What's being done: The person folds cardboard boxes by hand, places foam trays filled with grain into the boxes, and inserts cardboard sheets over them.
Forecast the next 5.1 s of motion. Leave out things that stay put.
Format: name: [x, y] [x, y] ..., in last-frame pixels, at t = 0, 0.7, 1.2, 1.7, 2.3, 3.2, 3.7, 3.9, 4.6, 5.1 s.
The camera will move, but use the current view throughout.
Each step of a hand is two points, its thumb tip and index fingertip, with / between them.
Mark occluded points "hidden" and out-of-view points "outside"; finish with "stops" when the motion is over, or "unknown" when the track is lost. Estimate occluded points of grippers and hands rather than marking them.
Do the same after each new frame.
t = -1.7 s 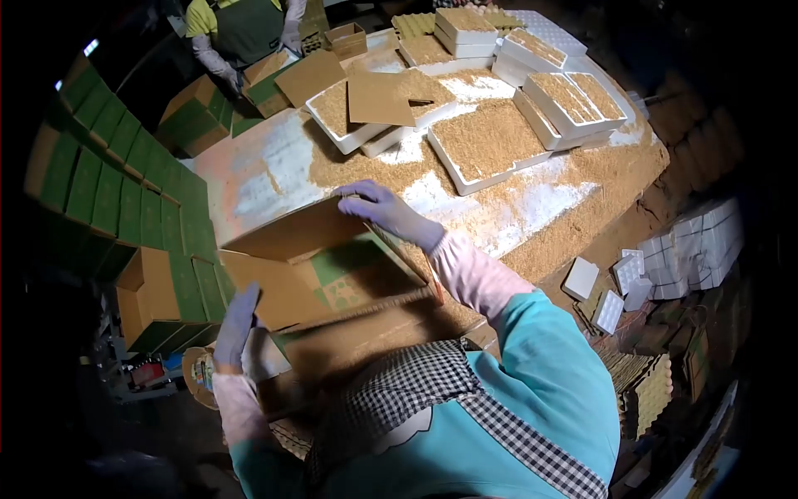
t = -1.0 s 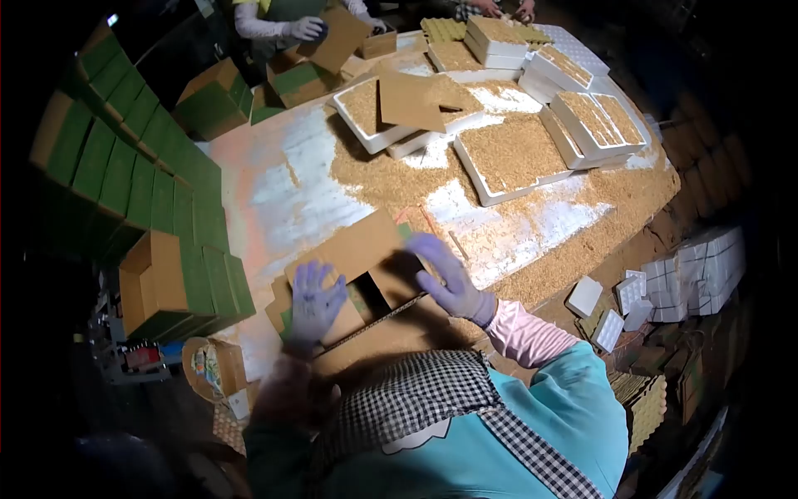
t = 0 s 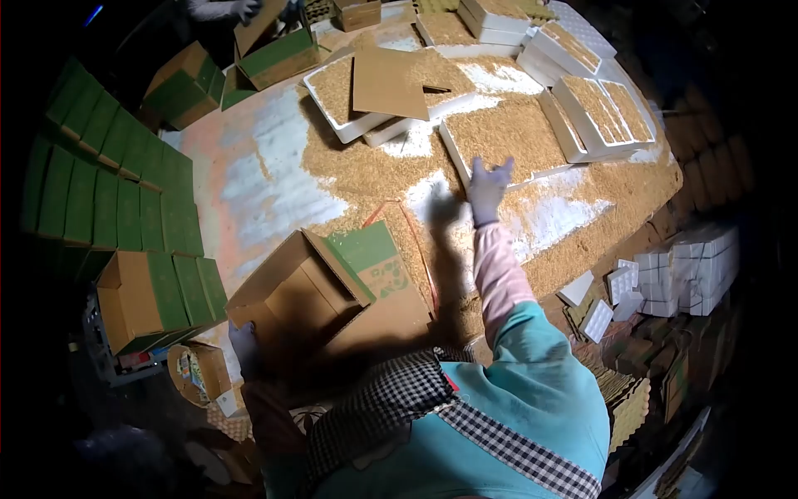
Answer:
green and brown cardboard box: [299, 299] [292, 305] [295, 333] [289, 311] [289, 311] [290, 312] [252, 303] [142, 260] [116, 298] [116, 298]
green and brown cardboard box: [374, 293] [374, 293] [374, 293] [374, 293] [374, 293] [374, 293] [374, 293] [374, 293] [360, 282] [321, 289]
white foam tray of grain: [499, 140] [464, 208] [295, 304] [300, 306] [288, 305] hidden hidden hidden hidden hidden
brown cardboard sheet: [389, 84] [389, 84] [389, 84] [389, 84] [378, 77] [285, 318] [244, 310] hidden hidden hidden
left hand: [249, 325]/[240, 304] [246, 315]/[240, 299] [234, 296]/[242, 283] [194, 363]/[191, 359] [277, 338]/[267, 321] [261, 348]/[255, 337] [213, 351]/[198, 328] [111, 359]/[105, 361] [301, 374]/[277, 347] [223, 353]/[214, 341]
right hand: [464, 173]/[483, 174] [496, 226]/[481, 225] [336, 276]/[349, 246] [330, 283]/[329, 262] [370, 109]/[363, 85] [319, 309]/[318, 277] [286, 293]/[290, 273] [179, 265]/[182, 252] [365, 335]/[379, 278] [348, 325]/[356, 278]

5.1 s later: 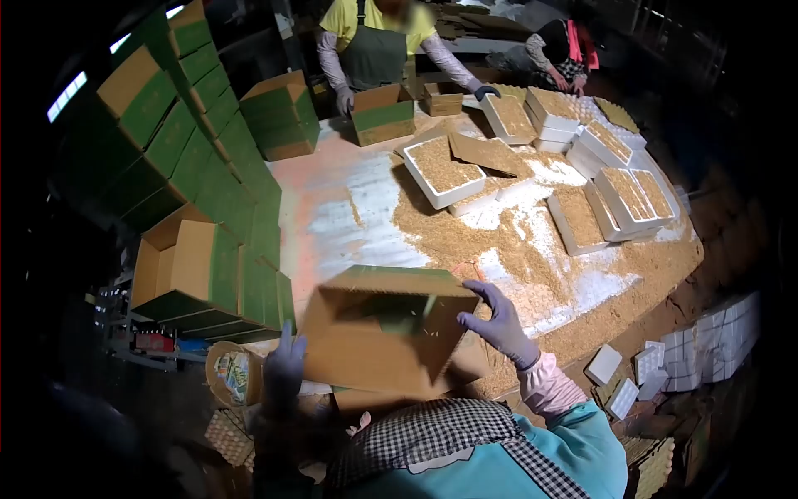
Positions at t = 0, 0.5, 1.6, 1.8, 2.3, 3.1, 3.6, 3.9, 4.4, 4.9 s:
green and brown cardboard box: [387, 331] [404, 326] [381, 326] [383, 338] [381, 335] [395, 334] stops
white foam tray of grain: [443, 170] [443, 170] [443, 170] [443, 170] [450, 199] [396, 334] [395, 339] [395, 339] [395, 339] hidden
brown cardboard sheet: [484, 153] [484, 153] [484, 153] [484, 153] [484, 153] [484, 153] [484, 153] [484, 153] [501, 175] [394, 343]
left hand: [305, 347]/[298, 334] [377, 316]/[356, 270] [330, 355]/[306, 340] [338, 354]/[310, 336] [326, 357]/[307, 328] [337, 333]/[327, 316] [239, 364]/[236, 363] [280, 349]/[274, 343] [373, 348]/[368, 334] [383, 356]/[380, 347]
right hand: [459, 320]/[466, 289] [415, 311]/[435, 254] [355, 397]/[337, 383] [427, 198]/[450, 192] [478, 214]/[465, 221] [436, 344]/[438, 337] [407, 331]/[411, 312] [472, 191]/[500, 193] [509, 189]/[506, 188] [436, 357]/[410, 358]

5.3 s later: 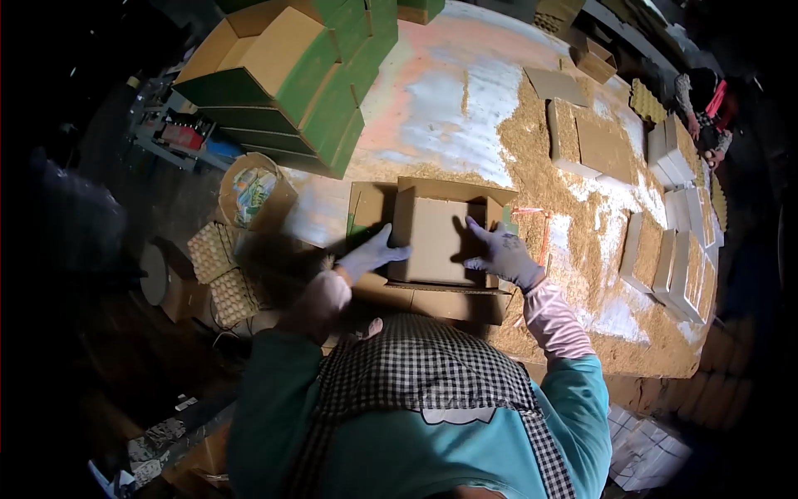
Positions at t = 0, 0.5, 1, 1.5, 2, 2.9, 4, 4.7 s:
green and brown cardboard box: [451, 237] [436, 239] outside [240, 33] stops
green and brown cardboard box: [380, 243] [380, 243] [380, 243] [380, 243] [430, 238] [448, 239] [445, 223] [447, 235]
white foam tray of grain: [576, 140] [576, 140] [576, 140] [576, 140] [576, 140] [576, 140] [578, 142] [565, 203]
left hand: [415, 249]/[387, 225] [409, 245]/[399, 211] [203, 84]/[190, 80] [257, 155]/[239, 132] [389, 291]/[380, 256] [448, 249]/[461, 225] [373, 224]/[360, 199] [385, 231]/[376, 201]
right hand: [470, 266]/[471, 218] [477, 246]/[497, 221] [359, 27]/outside [369, 100]/[394, 65] [492, 302]/[520, 282] [561, 244]/[579, 229] [559, 157]/[560, 162] [579, 231]/[570, 227]

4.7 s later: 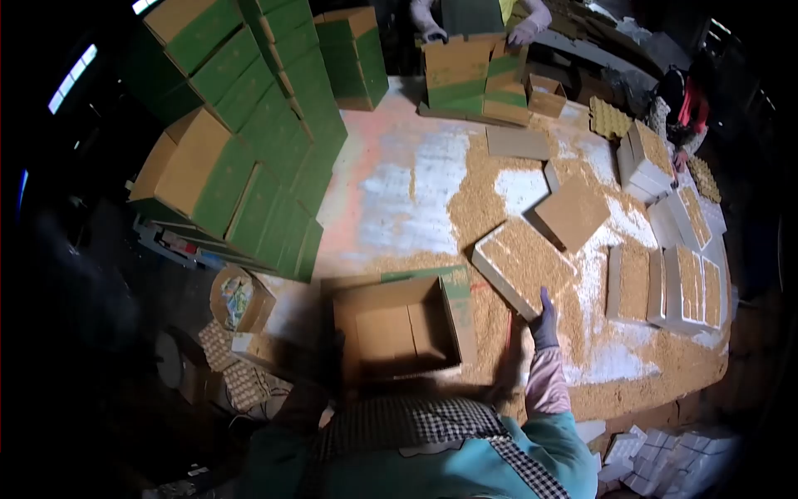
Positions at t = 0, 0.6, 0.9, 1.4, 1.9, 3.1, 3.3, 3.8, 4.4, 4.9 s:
green and brown cardboard box: [395, 328] [392, 351] [389, 339] [409, 337] [409, 337] [396, 335] [383, 269] [143, 155] [174, 150] [174, 150]
green and brown cardboard box: [451, 293] [451, 293] [451, 293] [451, 293] [451, 293] [451, 293] [451, 293] [451, 293] [395, 311] [427, 305]
white foam tray of grain: [524, 266] [414, 333] [396, 330] [409, 335] [409, 335] hidden hidden hidden hidden hidden
brown cardboard sheet: [572, 213] [572, 213] [572, 213] [572, 213] [564, 209] [392, 336] [395, 265] [157, 131] hidden hidden
left hand: [337, 332]/[329, 306] [358, 311]/[353, 285] [343, 316]/[345, 297] [325, 362]/[323, 358] [354, 346]/[352, 327] [375, 344]/[372, 320] [287, 292]/[295, 256] [159, 205]/[154, 195] [335, 366]/[325, 328] [319, 312]/[315, 296]
right hand: [542, 292]/[536, 287] [462, 349]/[486, 314] [441, 347]/[445, 334] [431, 328]/[441, 315] [570, 231]/[574, 230] [434, 335]/[452, 307] [440, 288]/[433, 278] [172, 135]/[201, 120] [424, 355]/[468, 329] [495, 321]/[521, 292]

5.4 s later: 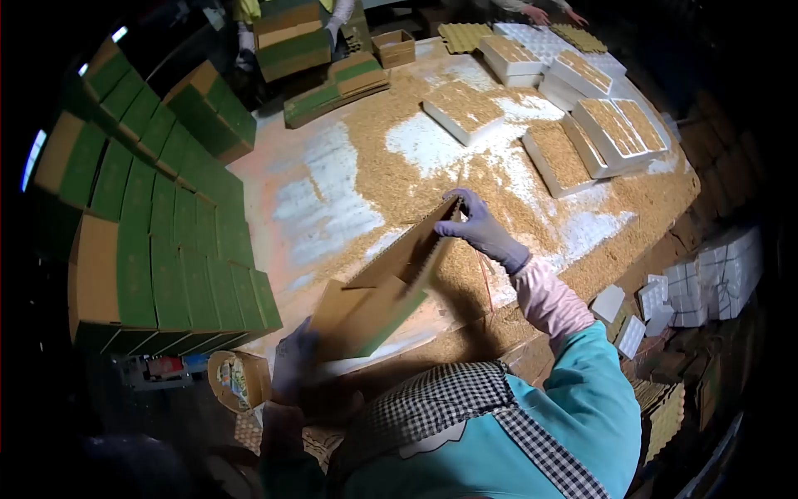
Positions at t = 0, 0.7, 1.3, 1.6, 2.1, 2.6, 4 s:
green and brown cardboard box: [380, 287] [377, 297] [367, 293] [383, 268] [385, 281] [390, 290] [305, 326]
white foam tray of grain: [464, 112] [464, 112] [464, 112] [464, 112] [463, 116] [492, 185] [305, 327]
left hand: [316, 336]/[314, 323] [351, 290]/[333, 255] [335, 310]/[319, 280] [313, 312]/[298, 295] [327, 311]/[311, 304] [329, 317]/[306, 305] [267, 341]/[250, 315]
right hand: [439, 231]/[445, 200] [385, 261]/[409, 216] [423, 283]/[425, 267] [344, 332]/[334, 302] [482, 119]/[491, 133] [523, 203]/[520, 198] [323, 287]/[330, 277]

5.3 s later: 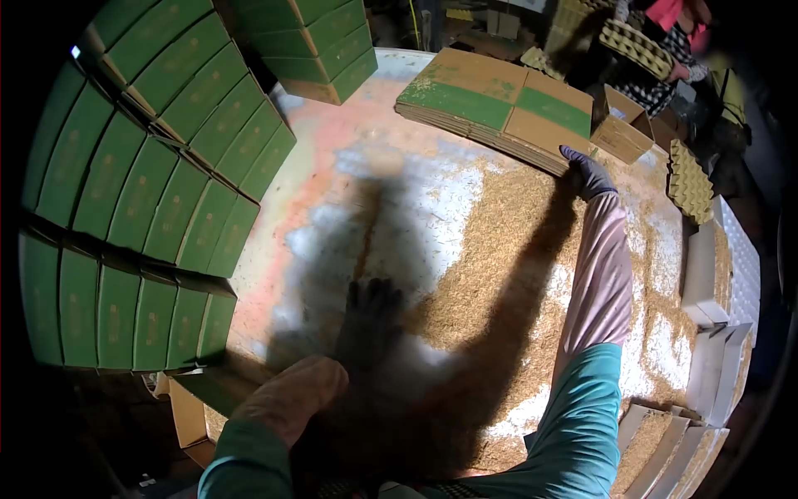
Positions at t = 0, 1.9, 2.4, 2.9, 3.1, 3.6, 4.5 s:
green and brown cardboard box: [499, 100] outside [331, 492] [353, 464] [342, 490] outside [302, 472]
bundle of flattened cardboard boxes: [496, 112] outside outside [343, 476] outside stops
right hand: [564, 147]/[565, 156] outside outside outside outside outside unknown

